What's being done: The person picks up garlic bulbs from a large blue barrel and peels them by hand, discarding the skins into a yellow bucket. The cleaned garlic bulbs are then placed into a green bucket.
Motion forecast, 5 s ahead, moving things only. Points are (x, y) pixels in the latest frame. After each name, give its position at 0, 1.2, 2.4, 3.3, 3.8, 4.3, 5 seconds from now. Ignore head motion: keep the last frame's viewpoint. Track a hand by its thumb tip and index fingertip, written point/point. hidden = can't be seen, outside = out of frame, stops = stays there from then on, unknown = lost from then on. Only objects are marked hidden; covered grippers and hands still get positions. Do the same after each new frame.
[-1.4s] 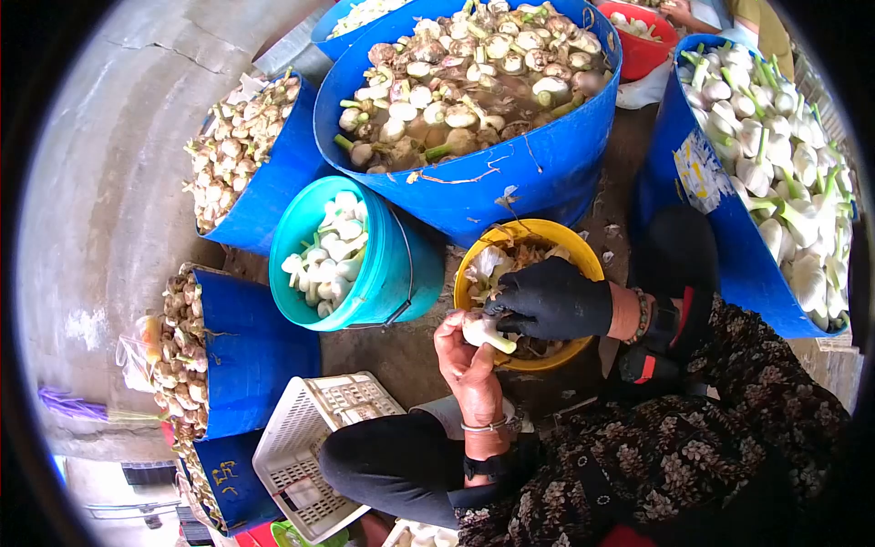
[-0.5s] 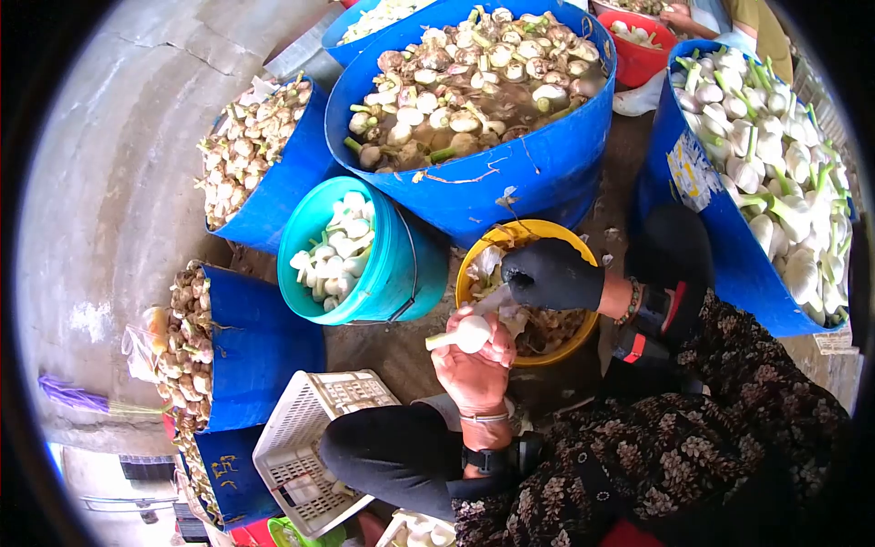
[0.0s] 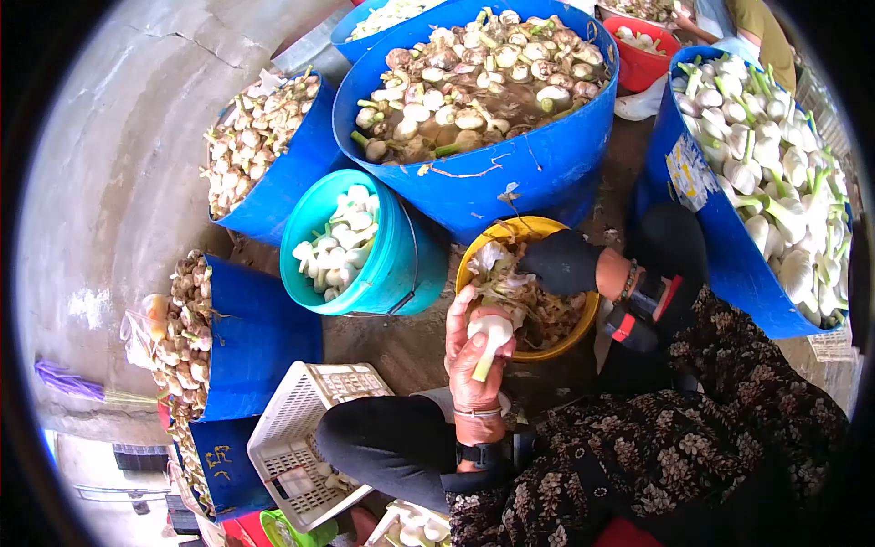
garlic bulb with slim green stem: hidden hidden (489, 278) (487, 283) hidden hidden (490, 303)
left hand: (481, 337)/(472, 289) (543, 305)/(528, 279) (511, 292)/(477, 267) (487, 299)/(478, 268) (513, 292)/(485, 270) unknown
right hand: (536, 276)/(530, 272) (484, 123)/(490, 114) (514, 283)/(495, 272) (507, 274)/(489, 258) (623, 147)/(608, 130) unknown

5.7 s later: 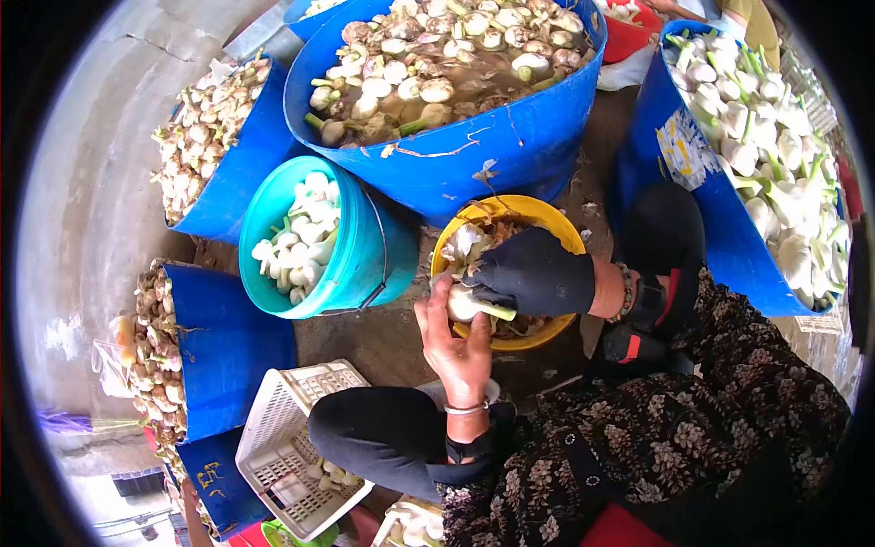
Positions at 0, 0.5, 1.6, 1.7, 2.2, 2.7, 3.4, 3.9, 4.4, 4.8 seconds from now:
garlic bulb with slim green stem: (468, 304) (465, 307) (246, 243) hidden hidden hidden hidden hidden hidden hidden
garlic bulb with pale stem: hidden hidden hidden hidden hidden (431, 52) (457, 315) (474, 306) (477, 302) (481, 297)
left hand: (480, 314)/(446, 278) (450, 303)/(459, 273) (255, 223)/(255, 219) (266, 212)/(224, 203) (510, 289)/(495, 270) (470, 258)/(411, 225) (491, 329)/(436, 306) (489, 330)/(454, 292) (485, 313)/(460, 284) (443, 304)/(484, 293)
right hand: (489, 298)/(477, 285) (489, 299)/(487, 297) (497, 201)/(495, 192) (506, 89)/(506, 83) (523, 79)/(519, 78) (458, 25)/(439, 11) (496, 314)/(469, 293) (503, 289)/(483, 281) (492, 292)/(478, 275) (499, 283)/(485, 281)

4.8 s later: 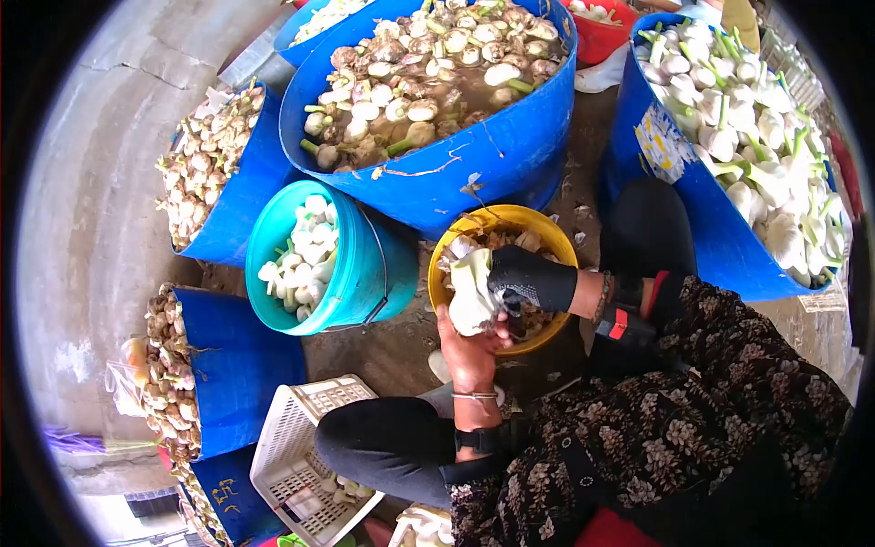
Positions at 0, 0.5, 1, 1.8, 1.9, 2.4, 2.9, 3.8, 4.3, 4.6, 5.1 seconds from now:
garlic bulb with pale stem: (472, 304) (480, 324) (466, 330) (461, 317) (458, 333) (409, 359) (381, 353) hidden hidden hidden hidden
large garlic bulb with thick green stem: hidden hidden hidden hidden hidden hidden hidden hidden (433, 258) (440, 321) (456, 316)
left hand: (435, 312)/(474, 300) (490, 333)/(462, 298) (487, 344)/(446, 307) (452, 319)/(444, 295) (444, 317)/(446, 298) (375, 362)/(371, 309) (351, 345)/(364, 332) (454, 274)/(442, 258) (454, 276)/(427, 243) (462, 334)/(428, 297) (484, 336)/(435, 301)
right hand: (487, 289)/(474, 289) (490, 253)/(484, 256) (489, 300)/(472, 283) (493, 323)/(488, 314) (497, 346)/(495, 337) (501, 287)/(484, 280) (460, 325)/(455, 313) (512, 82)/(494, 74) (463, 270)/(434, 230) (486, 282)/(463, 262) (483, 306)/(463, 301)

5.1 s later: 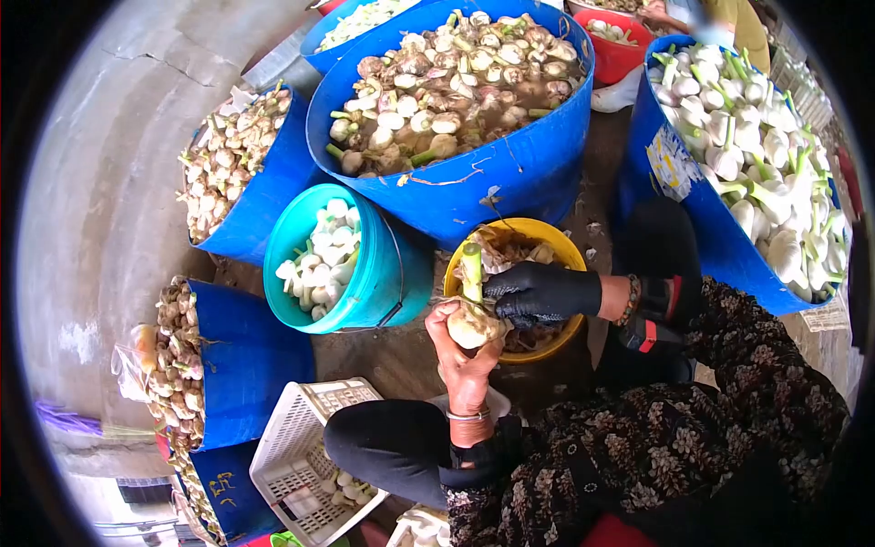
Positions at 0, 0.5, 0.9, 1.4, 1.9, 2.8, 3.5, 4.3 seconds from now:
large garlic bulb with thick green stem: (472, 319) (483, 310) (485, 303) (490, 300) (508, 323) (490, 284) (474, 303) (468, 303)
left hand: (497, 338)/(453, 303) (462, 340)/(477, 293) (509, 307)/(472, 289) (467, 305)/(471, 297) (523, 334)/(496, 297) (491, 316)/(461, 301) (486, 316)/(478, 305) (485, 316)/(477, 307)
right hand: (498, 310)/(479, 305) (500, 287)/(478, 264) (492, 291)/(481, 278) (499, 280)/(493, 280) (498, 256)/(488, 253) (498, 283)/(478, 257) (501, 293)/(499, 280) (499, 303)/(501, 292)

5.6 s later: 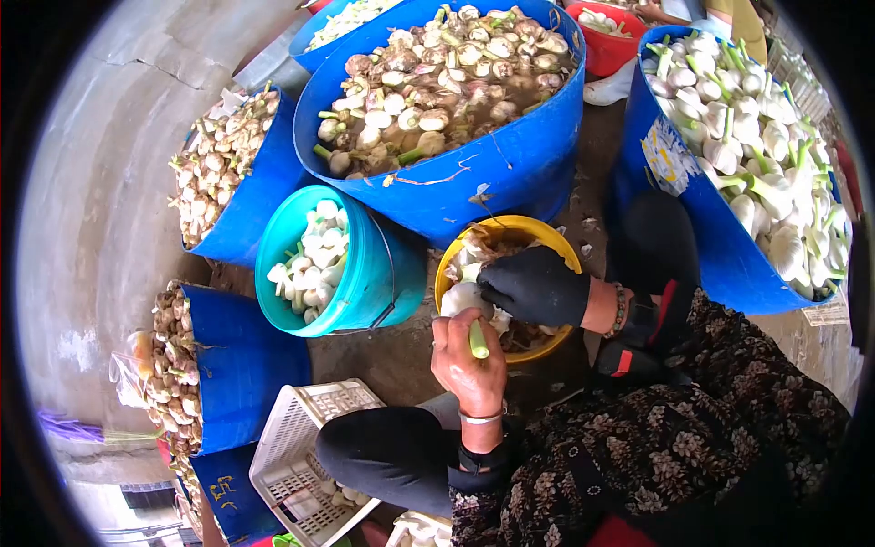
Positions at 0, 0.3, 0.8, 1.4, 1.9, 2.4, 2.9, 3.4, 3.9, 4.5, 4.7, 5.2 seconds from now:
large garlic bulb with thick green stem: (466, 306) (474, 311) (465, 331) (424, 351) hidden hidden hidden hidden hidden hidden hidden hidden
small purplish garlic bulb: hidden hidden hidden hidden hidden hidden (455, 292) (469, 322) (471, 315) (470, 304) (487, 305) (483, 312)
left hand: (482, 325)/(476, 311) (489, 341)/(490, 331) (481, 369)/(486, 361) (438, 388)/(433, 383) (289, 414)/(267, 401) (453, 283)/(446, 268) (479, 305)/(446, 276) (497, 335)/(454, 301) (447, 324)/(482, 304) (490, 304)/(461, 288) (459, 303)/(491, 299) (504, 308)/(474, 296)
right hand: (492, 299)/(490, 288) (496, 290)/(494, 284) (494, 279)/(480, 272) (497, 311)/(499, 307) (451, 117)/(447, 113) (442, 119)/(442, 111) (449, 237)/(444, 232) (495, 323)/(489, 319) (501, 302)/(481, 292) (490, 293)/(489, 288) (492, 284)/(487, 280) (488, 291)/(490, 285)

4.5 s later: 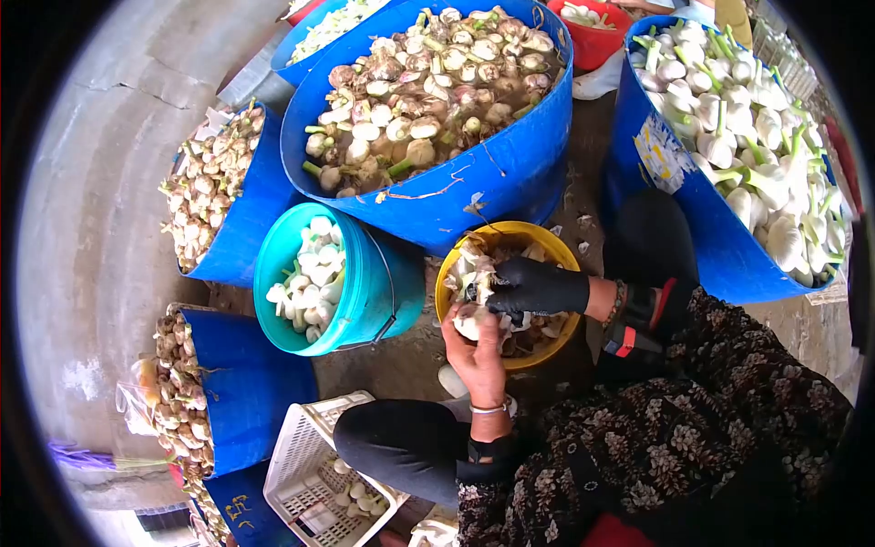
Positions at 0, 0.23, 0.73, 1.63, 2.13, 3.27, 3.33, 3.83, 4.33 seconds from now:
small purplish garlic bulb: (472, 317) (489, 317) (486, 323) (467, 333) (476, 340) (481, 358) (476, 352) (447, 341) (401, 354)
left hand: (492, 316)/(461, 302) (461, 317)/(493, 310) (505, 319)/(475, 309) (485, 346)/(438, 313) (483, 352)/(462, 311) (491, 365)/(431, 331) (486, 363)/(423, 331) (457, 340)/(429, 328) (379, 368)/(397, 346)
right hand: (490, 305)/(490, 299) (492, 296)/(487, 292) (489, 303)/(491, 296) (489, 319)/(478, 304) (499, 321)/(495, 314) (483, 347)/(471, 331) (480, 329)/(472, 317) (496, 345)/(488, 322) (498, 304)/(487, 301)

